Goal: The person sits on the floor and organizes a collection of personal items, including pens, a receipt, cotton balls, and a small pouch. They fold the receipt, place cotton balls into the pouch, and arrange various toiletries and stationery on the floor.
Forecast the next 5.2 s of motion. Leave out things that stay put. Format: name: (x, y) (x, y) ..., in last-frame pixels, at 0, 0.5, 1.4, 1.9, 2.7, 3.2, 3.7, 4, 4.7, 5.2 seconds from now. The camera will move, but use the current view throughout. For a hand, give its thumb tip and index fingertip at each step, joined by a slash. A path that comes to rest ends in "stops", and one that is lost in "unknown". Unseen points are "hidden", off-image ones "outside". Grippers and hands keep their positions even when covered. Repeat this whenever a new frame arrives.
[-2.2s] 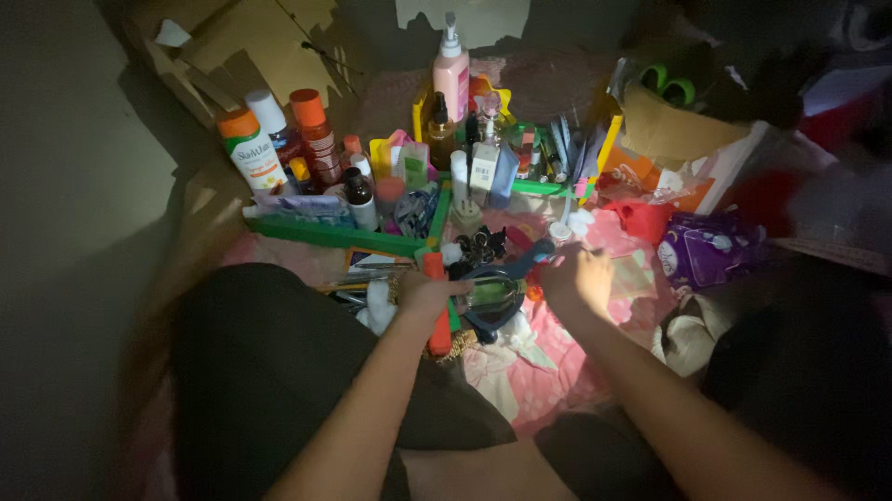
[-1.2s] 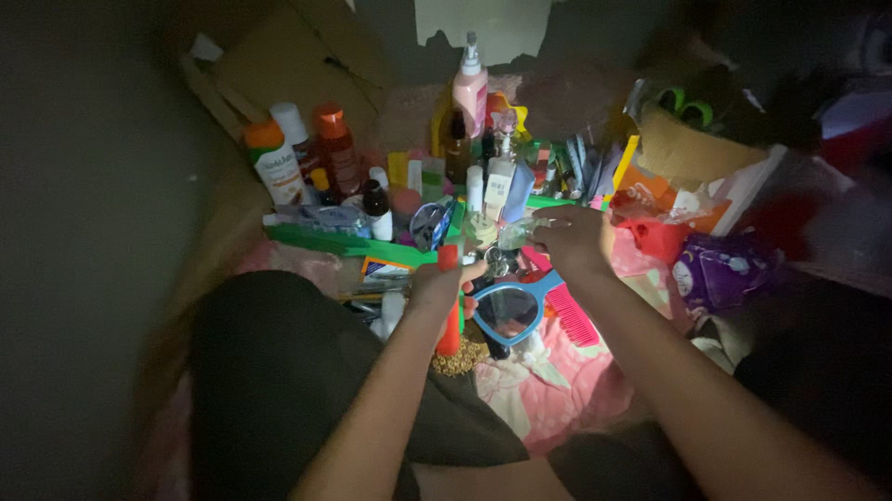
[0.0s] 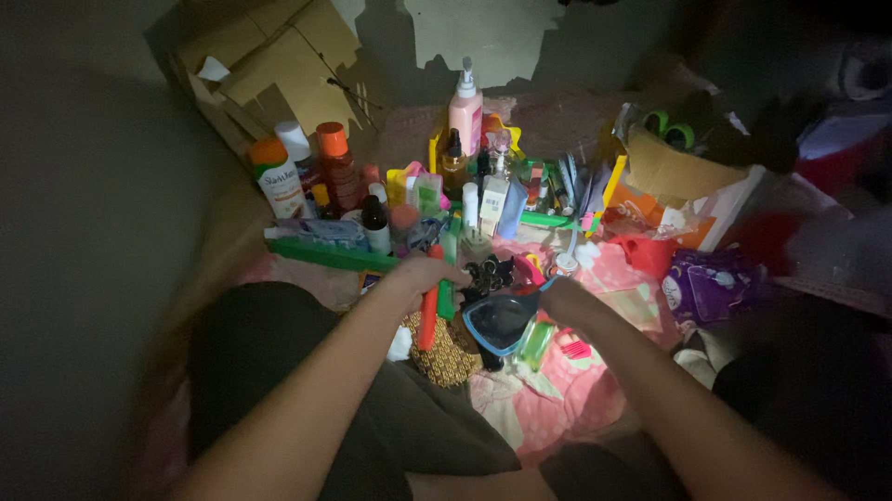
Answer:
small clear green bottle: (535, 342) (455, 240) hidden hidden (439, 244) stops
red-orange comb: (429, 299) (402, 240) (376, 267) (410, 282) (559, 294) (568, 295) (556, 283) hidden hidden hidden
green tube with pale cap: (446, 289) (400, 225) (394, 221) (378, 219) (591, 279) (601, 286) (590, 292) (622, 331) stops
blue hand mirror: (502, 321) (502, 321) (502, 321) (502, 321) (526, 320) (496, 259) (531, 300) (553, 281) (525, 301) (567, 291)
left hand: (467, 278)/(463, 270) (432, 255)/(416, 250) (398, 245)/(396, 239) (420, 229)/(405, 243) (519, 356)/(508, 301) (482, 269)/(470, 262) (531, 299)/(528, 298) (491, 279)/(496, 285) (478, 279)/(481, 275) (537, 283)/(542, 264)
right hand: (524, 302)/(527, 310) (459, 219)/(463, 219) (422, 233)/(433, 234) (449, 247)/(445, 261) (583, 298)/(563, 315) (590, 304)/(570, 316) (536, 281)/(518, 292) (555, 288)/(545, 287) (556, 289)/(549, 297) (593, 275)/(615, 268)

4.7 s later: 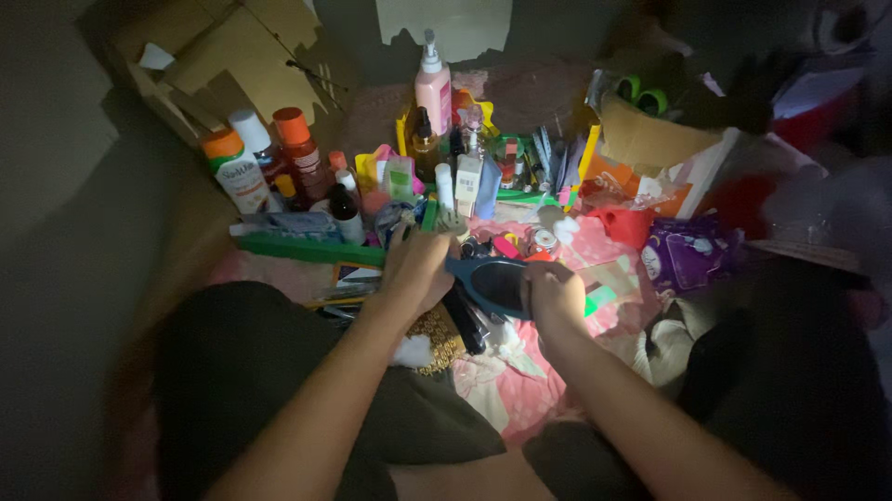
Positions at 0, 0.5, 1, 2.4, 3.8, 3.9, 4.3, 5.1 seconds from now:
blue hand mirror: (496, 284) (572, 263) (527, 332) stops
purple sanitary pad pack: (693, 253) (693, 253) (693, 253) (462, 267) (437, 304) (437, 304) (438, 276) (446, 291)
left hand: (450, 263)/(453, 257) (511, 262)/(516, 242) (656, 297)/(648, 297) (468, 244)/(475, 255) (434, 270)/(424, 270) (429, 272)/(428, 270) (416, 237)/(409, 240) (397, 240)/(405, 242)
right hand: (531, 267)/(524, 276) (569, 250)/(591, 240) (626, 264)/(629, 273) (501, 255)/(491, 244) (445, 310)/(447, 296) (443, 315)/(448, 306) (453, 267)/(450, 267) (457, 300)/(449, 264)

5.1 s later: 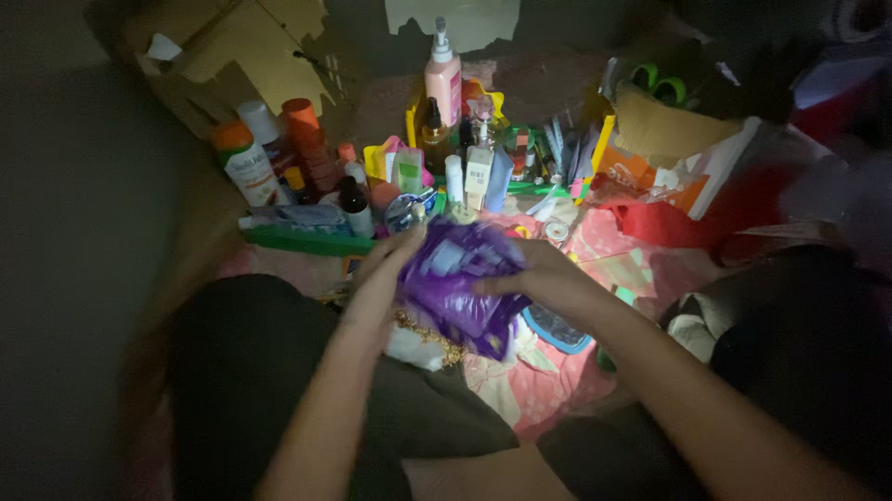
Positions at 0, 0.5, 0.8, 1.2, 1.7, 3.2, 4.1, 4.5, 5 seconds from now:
blue hand mirror: (556, 326) (556, 326) (556, 326) (556, 326) (556, 326) (601, 225) (598, 233) stops
purple sanitary pad pack: (463, 283) (480, 292) (487, 289) (479, 293) (484, 293) (430, 311) (451, 321) (445, 316) (445, 316)
left hand: (416, 230)/(422, 233) (455, 262)/(447, 263) (466, 238)/(464, 240) (444, 234)/(447, 236) (480, 265)/(470, 248) (429, 244)/(431, 258) (444, 268)/(444, 282) (415, 281)/(407, 239) (416, 228)/(400, 206)
right hand: (477, 291)/(467, 255) (487, 258)/(485, 263) (508, 227)/(513, 258) (507, 236)/(493, 250) (508, 242)/(506, 242) (611, 226)/(614, 232) (542, 231)/(565, 232) (526, 239)/(561, 231) (501, 205)/(495, 206)

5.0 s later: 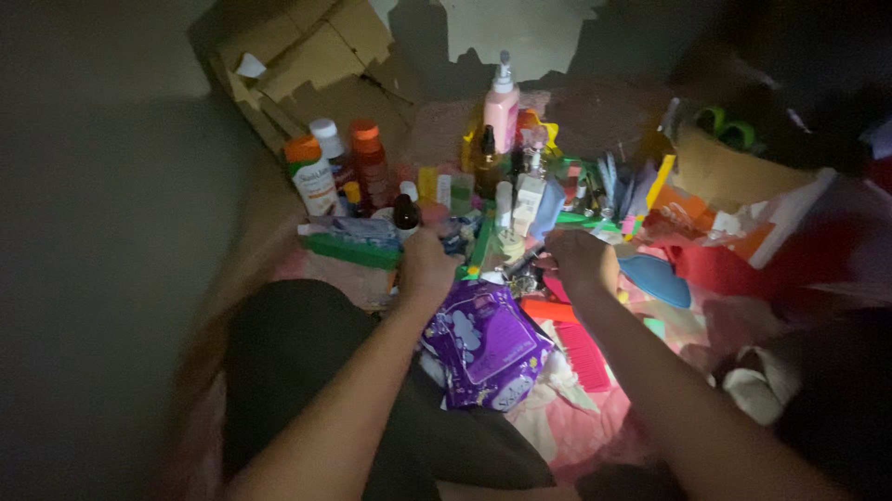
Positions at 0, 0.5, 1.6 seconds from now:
slim black cosmetic stick: (524, 262) (480, 234) hidden
left hand: (464, 256)/(450, 233) (459, 245)/(449, 234) (482, 328)/(459, 305)
right hand: (551, 241)/(545, 241) (502, 219)/(498, 215) (520, 302)/(514, 266)

